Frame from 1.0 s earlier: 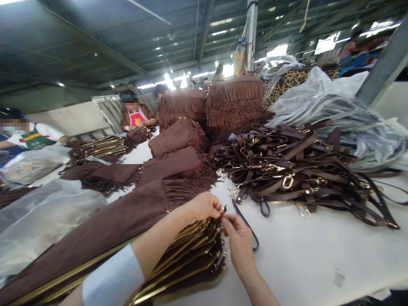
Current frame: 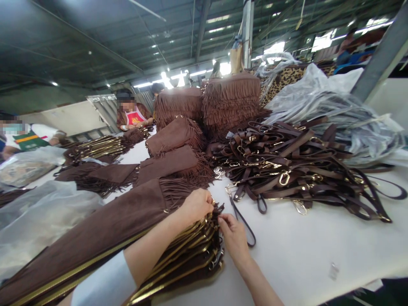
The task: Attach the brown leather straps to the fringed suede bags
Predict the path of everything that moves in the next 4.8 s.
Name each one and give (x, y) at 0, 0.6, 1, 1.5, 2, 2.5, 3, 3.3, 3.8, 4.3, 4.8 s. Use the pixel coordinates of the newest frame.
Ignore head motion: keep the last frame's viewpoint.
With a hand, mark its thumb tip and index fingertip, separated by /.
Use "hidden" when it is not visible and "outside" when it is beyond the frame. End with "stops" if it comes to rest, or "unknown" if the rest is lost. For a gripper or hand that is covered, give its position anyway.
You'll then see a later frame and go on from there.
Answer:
left hand: (209, 209)/(211, 209) (203, 203)/(204, 205) (214, 214)/(216, 212) (218, 228)/(213, 229) (218, 225)/(211, 228) (214, 224)/(210, 227) (213, 227)/(211, 225) (210, 226)/(209, 223) stops
right hand: (219, 217)/(215, 220) (214, 217)/(209, 213) (221, 223)/(221, 223) (224, 227)/(222, 224) (220, 224)/(218, 227) (219, 221)/(217, 226) (221, 230)/(215, 220) (219, 226)/(213, 220) (222, 221)/(216, 225) (220, 226)/(213, 220) (218, 222)/(213, 224)

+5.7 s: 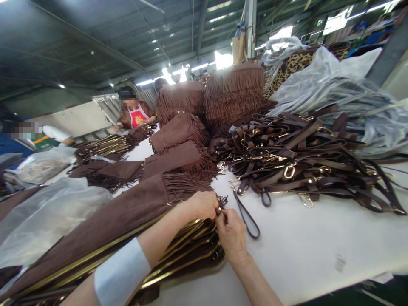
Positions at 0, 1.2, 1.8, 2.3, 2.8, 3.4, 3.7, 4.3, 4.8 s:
left hand: (212, 217)/(213, 214) (218, 216)/(215, 221) (216, 220)/(213, 219) (218, 213)/(221, 212) (220, 228)/(220, 219) (213, 227)/(219, 214) (214, 225)/(217, 218) (217, 228)/(218, 224) (216, 227)/(219, 223)
right hand: (223, 213)/(218, 218) (224, 215)/(222, 218) (225, 219)/(218, 213) (222, 224)/(216, 220) (223, 227)/(219, 227) (226, 226)/(223, 229) (221, 226)/(215, 217) (225, 225)/(224, 227) (225, 221)/(223, 223)

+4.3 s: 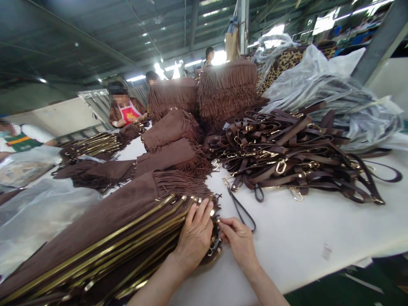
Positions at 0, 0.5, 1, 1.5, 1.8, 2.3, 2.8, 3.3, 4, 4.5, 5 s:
left hand: (211, 225)/(213, 221) (210, 224)/(213, 220) (211, 225)/(213, 217) (210, 223)/(211, 211) (209, 223)/(215, 208) (208, 231)/(209, 228) (212, 231)/(209, 234) (209, 238)/(215, 230) (208, 241)/(213, 231) (210, 243)/(214, 235) (209, 240)/(213, 239)
right hand: (219, 222)/(218, 223) (219, 218)/(217, 220) (222, 229)/(218, 229) (216, 243)/(216, 241) (213, 233)/(209, 230) (216, 237)/(215, 231) (217, 231)/(216, 231) (214, 231)/(214, 242) (220, 232)/(220, 239) (220, 234)/(220, 239) (218, 237)/(217, 241)

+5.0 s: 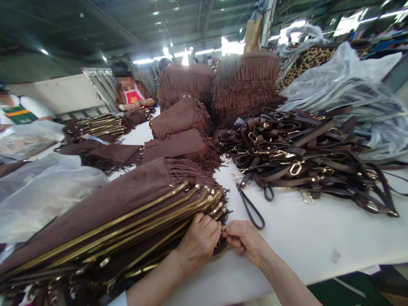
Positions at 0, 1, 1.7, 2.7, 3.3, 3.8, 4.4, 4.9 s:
left hand: (219, 232)/(221, 232) (217, 230)/(220, 226) (216, 229)/(219, 230) (213, 234)/(217, 240) (213, 235)/(218, 239) (214, 235)/(218, 240) (221, 245)/(226, 249) (219, 244)/(225, 249)
right hand: (227, 230)/(226, 234) (225, 223)/(222, 228) (227, 227)/(223, 223) (225, 232)/(222, 233) (227, 232)/(224, 235) (232, 249)/(228, 253) (234, 243)/(229, 241) (231, 240)/(231, 248)

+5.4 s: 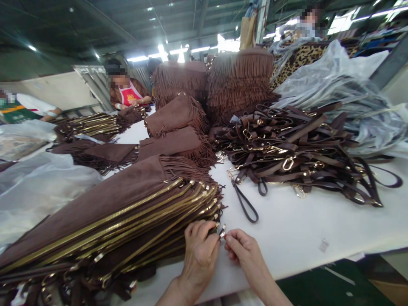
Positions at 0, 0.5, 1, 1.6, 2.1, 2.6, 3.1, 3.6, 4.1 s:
right hand: (225, 235)/(226, 244) (227, 237)/(226, 247) (228, 240)/(225, 246) (227, 238)/(224, 236) (220, 243)/(216, 233) (225, 243)/(219, 233) (221, 238)/(215, 235) (238, 231)/(227, 220) (232, 236)/(232, 241)

